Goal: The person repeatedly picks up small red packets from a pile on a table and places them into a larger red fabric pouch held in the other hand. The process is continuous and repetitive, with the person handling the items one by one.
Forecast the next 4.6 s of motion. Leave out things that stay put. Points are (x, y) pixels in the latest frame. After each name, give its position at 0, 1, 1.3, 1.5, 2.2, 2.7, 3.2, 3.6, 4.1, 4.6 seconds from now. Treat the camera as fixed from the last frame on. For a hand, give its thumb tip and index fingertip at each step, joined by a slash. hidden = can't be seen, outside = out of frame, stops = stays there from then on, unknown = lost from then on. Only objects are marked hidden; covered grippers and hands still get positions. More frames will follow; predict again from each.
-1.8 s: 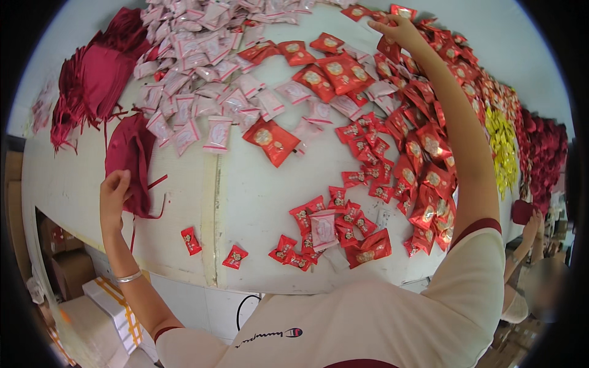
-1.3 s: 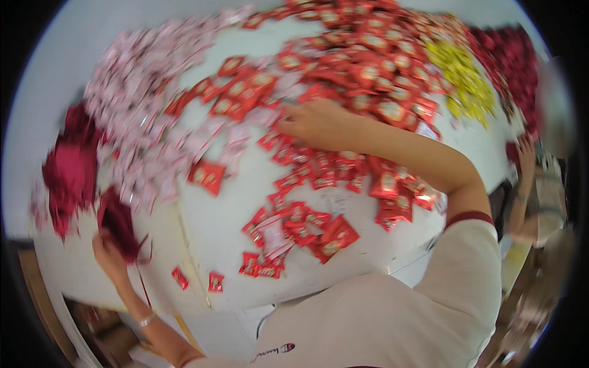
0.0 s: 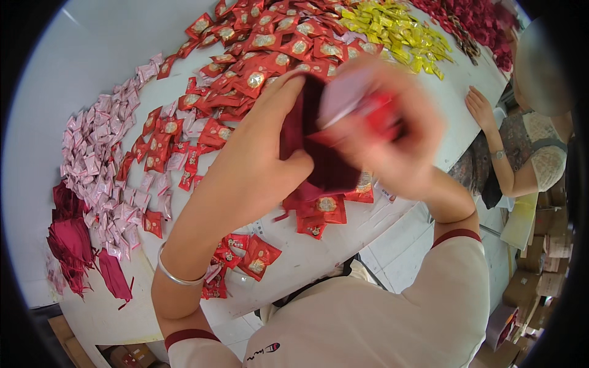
dark red fabric pouch: (318, 147) (411, 109) (296, 102) (296, 102) (296, 102) (296, 102) (296, 102) (296, 102) (296, 102) hidden
dark red fabric pouch: (114, 274) (114, 274) (109, 264) (111, 262) (103, 280) (103, 288) (104, 285) (105, 279) (105, 249) (170, 223)
handful of red and pink packets: hidden hidden hidden hidden (146, 86) (138, 103) (126, 129) (187, 72) (413, 85) (398, 82)
left hand: (284, 150)/(293, 88) (131, 218)/(123, 204) (121, 274)/(114, 270) (111, 270)/(111, 269) (94, 291)/(94, 288) (93, 299)/(94, 296) (93, 295)/(92, 292) (93, 289)/(92, 287) (75, 253)/(74, 246) (135, 195)/(135, 183)
right hand: (338, 109)/(340, 57) (447, 82)/(442, 72) (290, 33)/(285, 23) (249, 49)/(238, 35) (145, 97)/(144, 84) (135, 110)/(130, 111) (128, 134)/(130, 127) (172, 73)/(172, 68) (406, 93)/(401, 86) (397, 89)/(390, 78)

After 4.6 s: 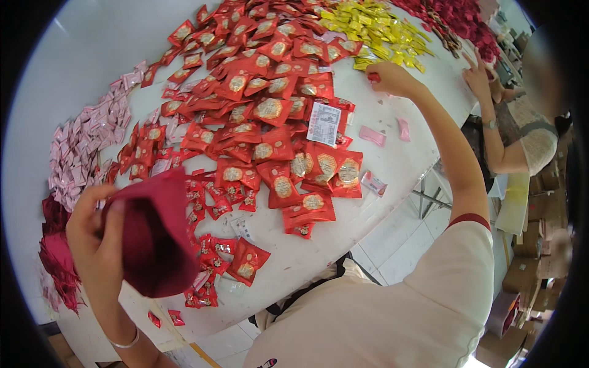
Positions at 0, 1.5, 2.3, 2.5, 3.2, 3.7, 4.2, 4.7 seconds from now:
dark red fabric pouch: (152, 232) (261, 124) (327, 98) (327, 98) (327, 98) (327, 98) (327, 98) hidden
stack of dark red fabric pouches: (59, 258) (59, 258) (59, 258) (55, 262) (103, 282) stops
dark red fabric pouch: hidden hidden hidden hidden hidden (101, 283) (105, 287) (106, 314)
handful of red and pink packets: hidden hidden hidden hidden hidden (152, 76) (153, 85) (116, 118)
left hand: (116, 204)/(116, 191) (365, 86)/(360, 78) (95, 153)/(92, 143) (63, 219)/(52, 225) (109, 261)/(94, 253) (113, 310)/(108, 303) (102, 304)/(108, 312) (76, 323)/(74, 317)
right hand: (375, 84)/(367, 74) (359, 112)/(343, 90) (402, 40)/(394, 24) outside (127, 133)/(127, 123) (165, 68)/(156, 62) (150, 96)/(158, 89) (116, 121)/(117, 117)

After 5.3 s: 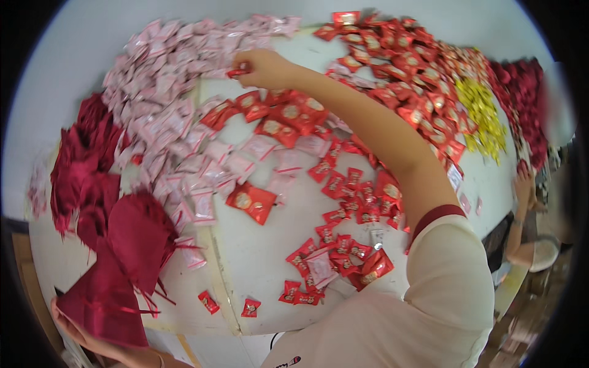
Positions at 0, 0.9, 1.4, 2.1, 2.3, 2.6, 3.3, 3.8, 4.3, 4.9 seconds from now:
dark red fabric pouch: (103, 299) (188, 199) (364, 207) (530, 187) (516, 157) (498, 168) (519, 189) (519, 189) (519, 189) hidden
dark red fabric pouch: hidden hidden hidden (138, 224) (138, 224) (138, 224) (136, 231) (123, 260) (116, 311) (141, 311)
handful of red and pink packets: (240, 70) (432, 157) (486, 148) hidden hidden hidden hidden hidden hidden hidden
handful of red and pink packets: hidden hidden hidden hidden hidden hidden (383, 60) (251, 61) (323, 106) (334, 204)
left hand: (62, 310)/(55, 294) (164, 173)/(159, 144) (408, 166)/(393, 163) (527, 206)/(523, 205) (492, 222)/(481, 218) (160, 258)/(140, 242) (140, 260)/(138, 260) (86, 278)/(74, 265) (92, 338)/(82, 325) (112, 342)/(96, 325)
right hand: (246, 81)/(238, 69) (439, 159)/(438, 146) (482, 150)/(481, 143) (494, 167)/(492, 159) (502, 181)/(501, 176) (501, 184)/(502, 181) (382, 70)/(385, 60) (249, 64)/(252, 56) (328, 114)/(304, 100) (349, 220)/(341, 212)

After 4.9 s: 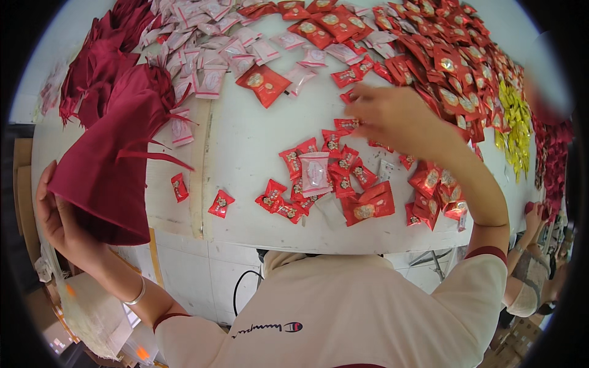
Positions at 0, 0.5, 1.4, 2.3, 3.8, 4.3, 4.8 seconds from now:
dark red fabric pouch: (108, 175) (165, 102) (521, 202) (535, 173) (540, 195) stops
dark red fabric pouch: hidden hidden hidden (126, 118) (107, 124) (92, 174) (103, 190)
handful of red and pink packets: (354, 106) (468, 162) (543, 221) hidden hidden hidden hidden
handful of red and pink packets: hidden hidden hidden hidden outside (400, 6) (362, 121)
left hand: (57, 187)/(52, 166) (91, 87)/(97, 54) (500, 134)/(497, 122) (502, 171)/(503, 148) (66, 135)/(71, 132) (54, 191)/(54, 180) (55, 208)/(55, 194)
right hand: (365, 131)/(359, 117) (462, 170)/(461, 151) (547, 224)/(547, 198) (523, 184)/(525, 176) outside outside (367, 127)/(355, 114)

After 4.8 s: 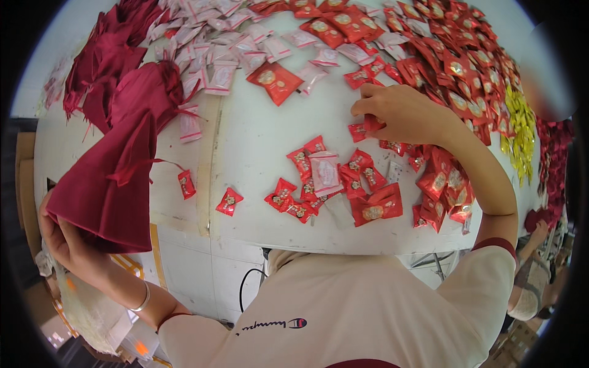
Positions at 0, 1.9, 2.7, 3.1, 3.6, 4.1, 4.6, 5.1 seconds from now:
dark red fabric pouch: (109, 189) (536, 164) (527, 185) stops
dark red fabric pouch: hidden (130, 124) (143, 102) (141, 97) (114, 125) (94, 180) (130, 151) (173, 111)
handful of red and pink packets: hidden hidden hidden (420, 18) outside (448, 82) (352, 171) (497, 233)
left hand: (59, 206)/(58, 192) (535, 175)/(534, 160) (134, 133)/(133, 130) (116, 117)/(114, 124) (64, 131)/(69, 125) (49, 195)/(44, 184) (54, 155)/(58, 133) (80, 71)/(90, 37)
right hand: (376, 129)/(365, 116) (528, 164)/(525, 154) (502, 102)/(501, 90) (423, 23)/(421, 15) outside (453, 86)/(414, 47) (368, 166)/(353, 155) (487, 234)/(493, 223)

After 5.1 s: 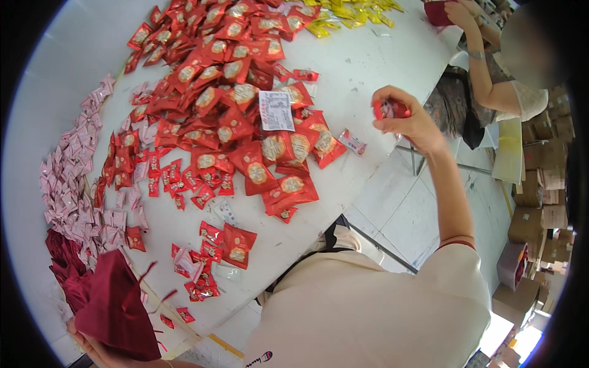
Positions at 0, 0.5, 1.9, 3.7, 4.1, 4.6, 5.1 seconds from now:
dark red fabric pouch: (116, 308) (236, 196) (434, 21) stops
dark red fabric pouch: hidden hidden (119, 301) (115, 344) (123, 347) (110, 316) (99, 262)
handful of red and pink packets: (390, 110) (410, 128) hidden hidden hidden hidden hidden
handful of red and pink packets: hidden hidden hidden (147, 199) (205, 227) (261, 170) (308, 78)
left hand: (79, 328)/(68, 314) (153, 172)/(153, 170) (133, 315)/(127, 312) (116, 361)/(102, 358) (120, 362)/(102, 355) (104, 340)/(83, 328) (82, 289)/(59, 266)
right hand: (378, 129)/(375, 108) (385, 153)/(383, 110) (247, 35)/(238, 26) (146, 199)/(141, 199) (218, 232)/(204, 231) (264, 182)/(255, 164) (314, 90)/(312, 83)

